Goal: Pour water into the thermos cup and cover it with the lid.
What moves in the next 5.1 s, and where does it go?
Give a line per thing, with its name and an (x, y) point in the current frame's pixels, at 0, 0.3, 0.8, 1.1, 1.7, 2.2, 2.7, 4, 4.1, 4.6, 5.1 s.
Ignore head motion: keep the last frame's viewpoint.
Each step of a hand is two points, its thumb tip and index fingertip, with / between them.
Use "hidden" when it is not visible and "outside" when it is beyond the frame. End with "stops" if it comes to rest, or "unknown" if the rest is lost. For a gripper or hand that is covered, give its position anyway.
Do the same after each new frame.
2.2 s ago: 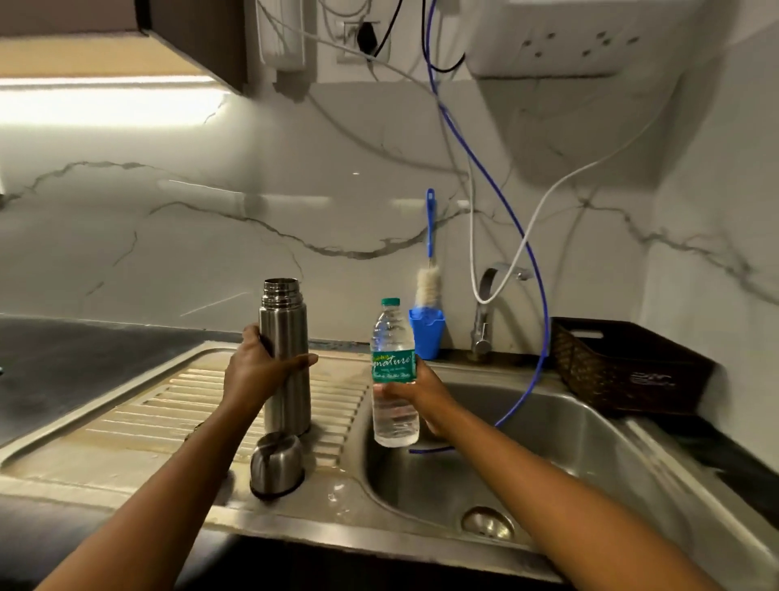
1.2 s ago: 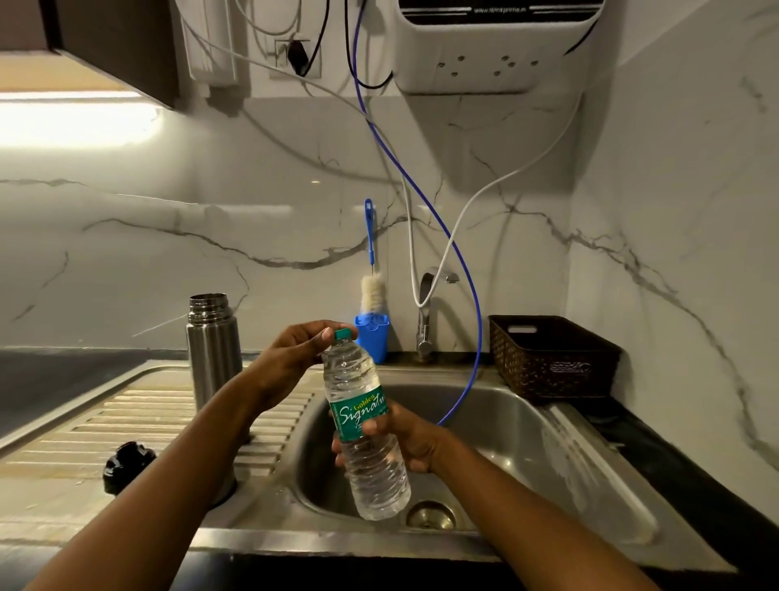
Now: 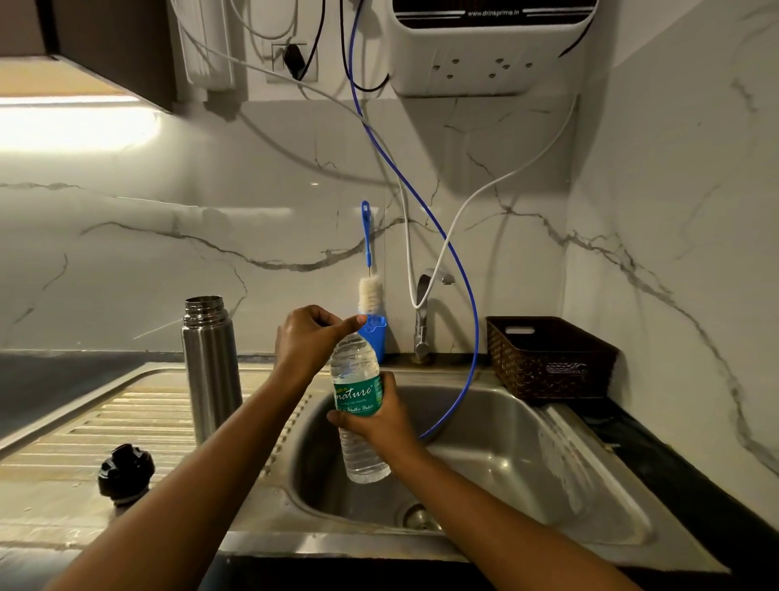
clear plastic water bottle with green label: (359, 405) (365, 400) (369, 396) (357, 407) (357, 411) (358, 411) (400, 368) (451, 344) (455, 344) (453, 340) (454, 338)
small green bottle cap: (349, 323) (355, 318) (306, 391) (271, 442) (260, 503) (254, 504) (254, 504) hidden hidden hidden hidden
stainless steel thermos: (213, 372) (213, 372) (213, 372) (213, 372) (213, 372) (214, 375) (297, 354) (365, 410) stops
left hand: (364, 314)/(341, 329) (375, 311)/(348, 319) (323, 328)/(323, 335) (285, 459)/(278, 442) (262, 498)/(277, 470) (240, 363)/(179, 329) (325, 342)/(287, 313) (391, 403)/(358, 361) stops
right hand: (327, 417)/(361, 374) (336, 411)/(369, 368) (341, 413)/(368, 372) (326, 428)/(354, 384) (328, 428)/(353, 386) (333, 425)/(355, 385) (373, 370)/(401, 343) (450, 371)/(434, 310) (452, 367)/(435, 309) (454, 362)/(431, 307) (456, 360)/(431, 308)

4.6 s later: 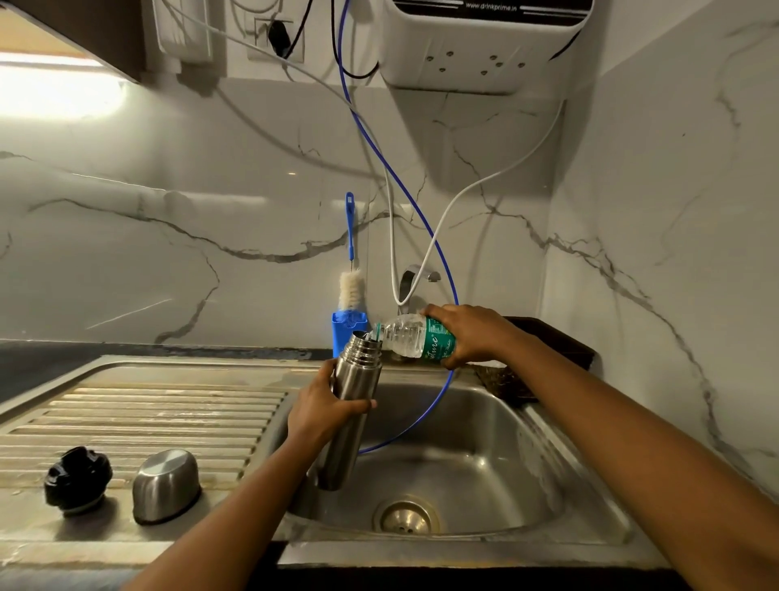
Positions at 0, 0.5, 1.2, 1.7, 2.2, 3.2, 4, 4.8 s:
clear plastic water bottle with green label: (439, 339) (440, 336) (441, 334) (439, 330) (438, 327) (433, 323) (432, 320) (428, 310)
right hand: (440, 361)/(418, 305) (442, 359)/(418, 305) (443, 355)/(416, 305) (447, 355)/(412, 299) (452, 354)/(412, 298) (451, 342)/(407, 292) (450, 340)/(406, 291) (451, 318)/(398, 282)

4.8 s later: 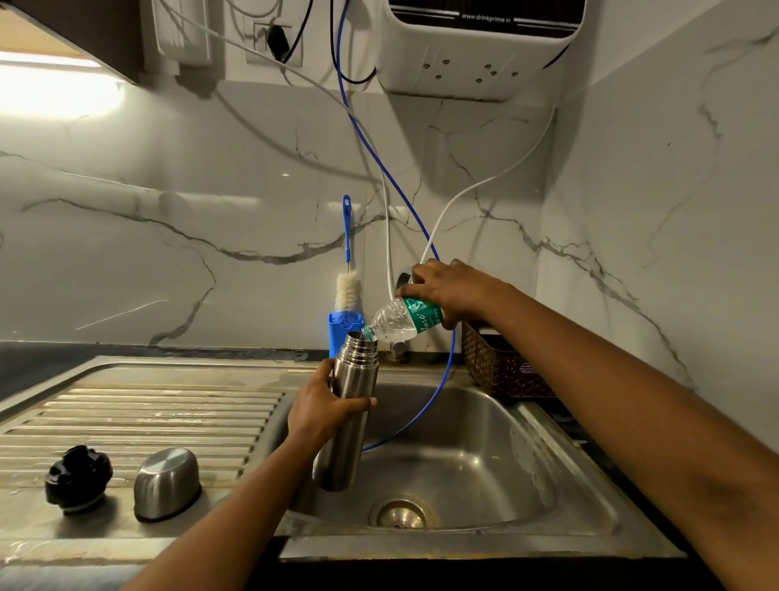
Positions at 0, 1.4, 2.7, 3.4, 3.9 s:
clear plastic water bottle with green label: (425, 311) (378, 272) (416, 336) (343, 393) (322, 406)
stainless steel thermos: (346, 411) (349, 410) (340, 404) (210, 351) (115, 375)
left hand: (376, 401)/(342, 361) (376, 398)/(343, 361) (367, 392)/(333, 356) (237, 339)/(198, 309) (152, 351)/(98, 327)
right hand: (446, 318)/(396, 284) (417, 279)/(367, 272) (407, 360)/(424, 316) (330, 414)/(347, 377) (307, 427)/(326, 381)

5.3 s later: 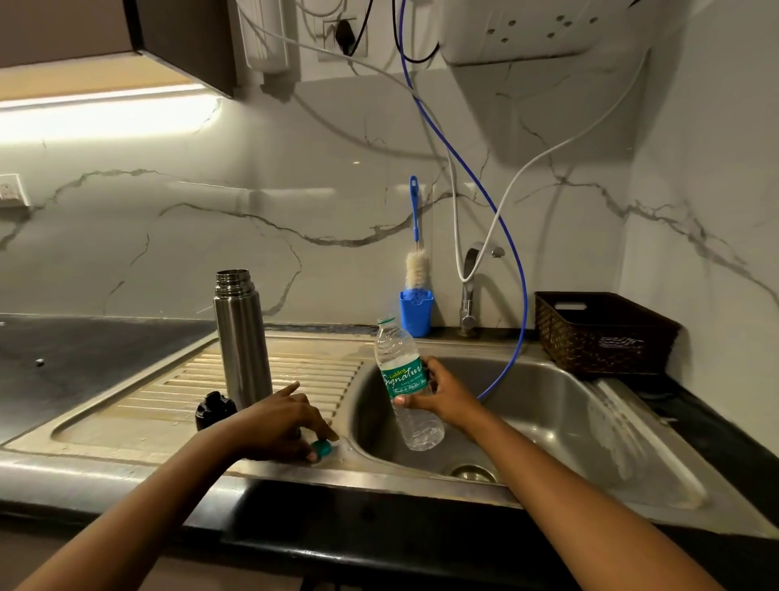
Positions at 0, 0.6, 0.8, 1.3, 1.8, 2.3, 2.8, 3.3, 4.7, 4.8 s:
clear plastic water bottle with green label: (407, 385) (411, 357) (413, 356) (408, 368) (416, 400) (379, 357) (324, 314) (313, 313) (298, 313) (298, 313)
small green bottle cap: (321, 450) (350, 332) (357, 336) (355, 348) (357, 347) (367, 291) (322, 267) (307, 271) (294, 270) (294, 270)
black thermos stopper: (214, 412) (214, 412) (214, 412) (214, 412) (214, 412) (214, 412) (214, 412) (214, 412) (223, 389) (259, 380)
left hand: (320, 451)/(340, 432) (347, 332)/(353, 332) (355, 333)/(359, 334) (351, 347)/(358, 346) (346, 351)/(361, 343) (258, 322)/(229, 293) (254, 347)/(225, 299) (248, 352)/(234, 309) (235, 403)/(231, 373) (268, 395)/(265, 361)
right hand: (395, 401)/(408, 362) (406, 382)/(415, 329) (413, 377)/(418, 323) (409, 395)/(408, 340) (416, 387)/(399, 401) (373, 369)/(372, 363) (307, 327)/(333, 308) (299, 328)/(321, 309) (325, 402)/(324, 385) (325, 390)/(321, 369)

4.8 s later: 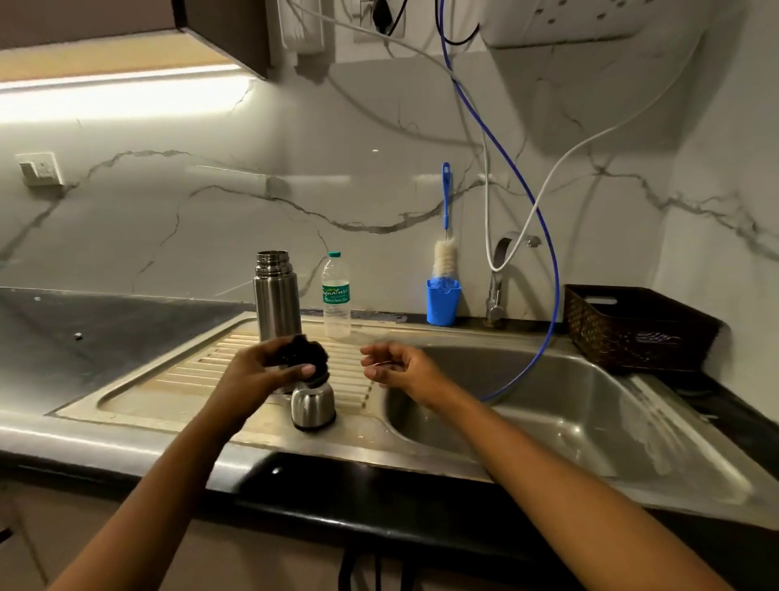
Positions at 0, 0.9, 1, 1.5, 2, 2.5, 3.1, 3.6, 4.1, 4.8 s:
stainless steel thermos: (278, 320) (281, 323) (289, 323) (321, 324) (321, 329) (322, 330) stops
black thermos stopper: (304, 359) (370, 313) (368, 295) (328, 230) (322, 251) (320, 258) (321, 256) stops
left hand: (311, 375)/(307, 341) (297, 337)/(270, 312) (307, 335)/(277, 309) (340, 336)/(322, 308) (326, 341)/(326, 318) (330, 341)/(323, 313) (330, 342)/(326, 316) (333, 341)/(328, 317) (332, 342)/(327, 321) (323, 341)/(318, 320)
right hand: (365, 372)/(360, 352) (363, 319)/(369, 302) (360, 299)/(365, 284) (322, 232)/(324, 221) (319, 261)/(314, 247) (297, 243)/(314, 236) (316, 263)/(310, 252) (314, 261)/(310, 251) (306, 266)/(309, 252) (314, 262)/(319, 230)

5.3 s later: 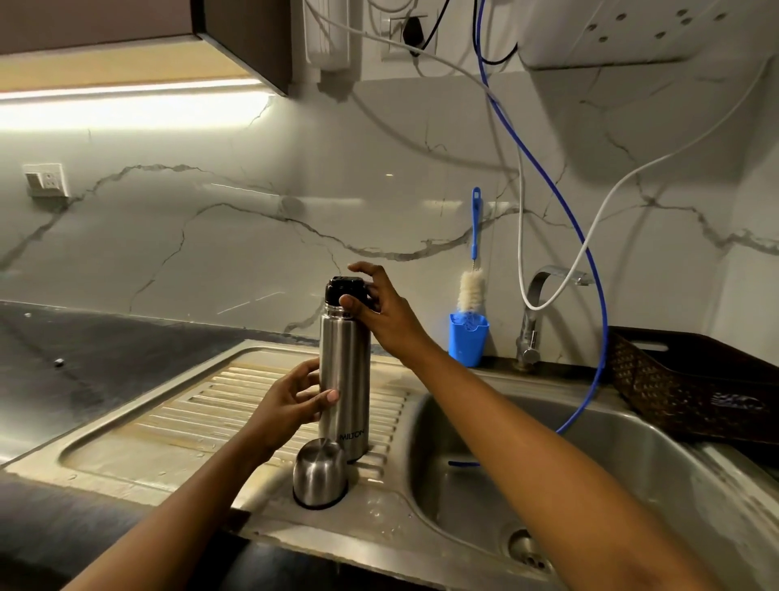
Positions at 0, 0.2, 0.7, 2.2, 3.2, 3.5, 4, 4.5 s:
stainless steel thermos: (344, 383) (344, 385) (345, 387) (343, 383) (343, 387) (344, 387) (374, 356) (394, 335)
steel cup-shaped thermos lid: (320, 473) (320, 473) (337, 478) (345, 295) (343, 300) (345, 298) (375, 278) (396, 275)
left hand: (341, 397)/(334, 362) (336, 396)/(327, 369) (306, 483)/(316, 470) (347, 399)/(344, 357) (349, 398)/(344, 356) (339, 406)/(324, 349) (362, 365)/(362, 329) (384, 343)/(377, 314)
right hand: (340, 296)/(351, 267) (351, 334)/(377, 287) (324, 504)/(334, 438) (358, 304)/(324, 281) (307, 283)/(337, 273) (336, 304)/(354, 298) (368, 384)/(386, 331) (389, 358)/(406, 319)

